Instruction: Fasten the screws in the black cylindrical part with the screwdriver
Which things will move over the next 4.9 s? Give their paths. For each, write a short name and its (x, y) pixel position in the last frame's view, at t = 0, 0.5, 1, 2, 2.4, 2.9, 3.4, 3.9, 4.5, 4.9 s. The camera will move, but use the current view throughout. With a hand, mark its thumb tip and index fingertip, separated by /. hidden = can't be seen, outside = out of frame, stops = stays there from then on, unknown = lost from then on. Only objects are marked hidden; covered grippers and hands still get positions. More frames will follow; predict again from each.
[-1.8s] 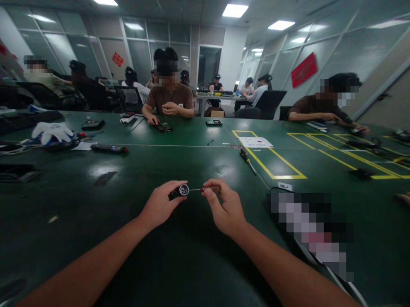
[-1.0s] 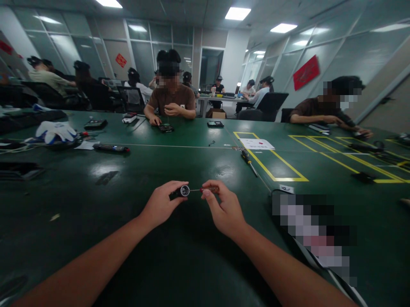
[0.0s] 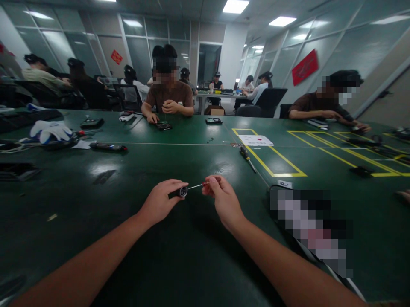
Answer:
right hand: (211, 175)/(207, 179) (210, 176)/(206, 178) (208, 179)/(200, 186) (212, 175)/(207, 178) (211, 176)/(207, 178) (211, 176)/(203, 185) (211, 175)/(207, 180) (214, 173)/(210, 177) (209, 177)/(205, 180) (209, 179)/(205, 182)

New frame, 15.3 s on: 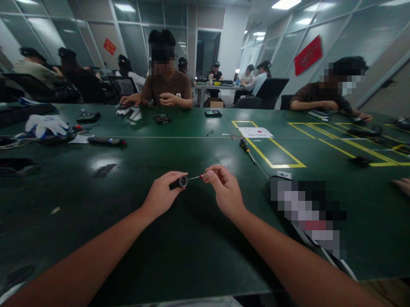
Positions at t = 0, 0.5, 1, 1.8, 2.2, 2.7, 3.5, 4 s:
right hand: (208, 171)/(206, 171) (216, 163)/(211, 170) (210, 168)/(207, 169) (204, 175)/(200, 173) (209, 172)/(199, 176) (210, 168)/(205, 170) (216, 164)/(211, 168) (208, 170)/(204, 173)

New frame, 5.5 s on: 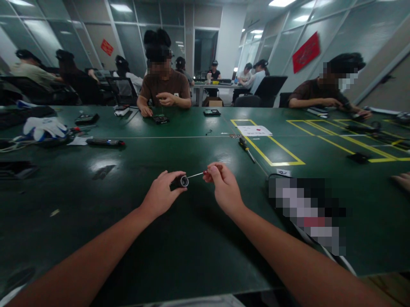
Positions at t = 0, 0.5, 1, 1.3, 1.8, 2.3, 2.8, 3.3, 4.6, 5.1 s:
black cylindrical part with silver rim: (181, 182) (181, 181) (179, 181) (181, 182) (180, 181) (179, 180) (179, 181) (177, 177) (177, 174) (178, 177)
left hand: (184, 187)/(186, 174) (183, 186)/(186, 175) (183, 185)/(186, 174) (183, 186)/(188, 176) (183, 184)/(187, 174) (182, 184)/(186, 173) (182, 185)/(187, 175) (181, 182)/(185, 171) (180, 179)/(183, 169) (182, 182)/(185, 171)
right hand: (212, 165)/(208, 168) (208, 168)/(204, 170) (206, 171)/(201, 172) (203, 173)/(199, 173) (214, 161)/(210, 166) (200, 177)/(197, 177) (203, 171)/(200, 171) (213, 162)/(209, 166) (215, 160)/(209, 168) (208, 164)/(204, 167)

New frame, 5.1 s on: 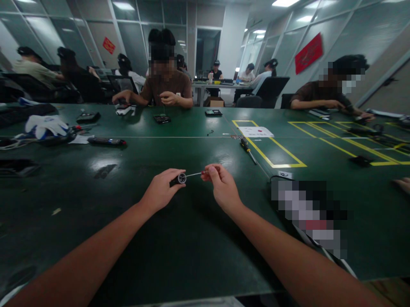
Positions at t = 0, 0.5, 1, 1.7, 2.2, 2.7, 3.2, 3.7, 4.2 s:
right hand: (210, 165)/(206, 168) (205, 172)/(199, 177) (208, 168)/(204, 170) (209, 169)/(205, 171) (203, 175)/(199, 178) (201, 175)/(199, 175) (215, 163)/(211, 170) (206, 170)/(203, 170) (202, 177)/(198, 175)

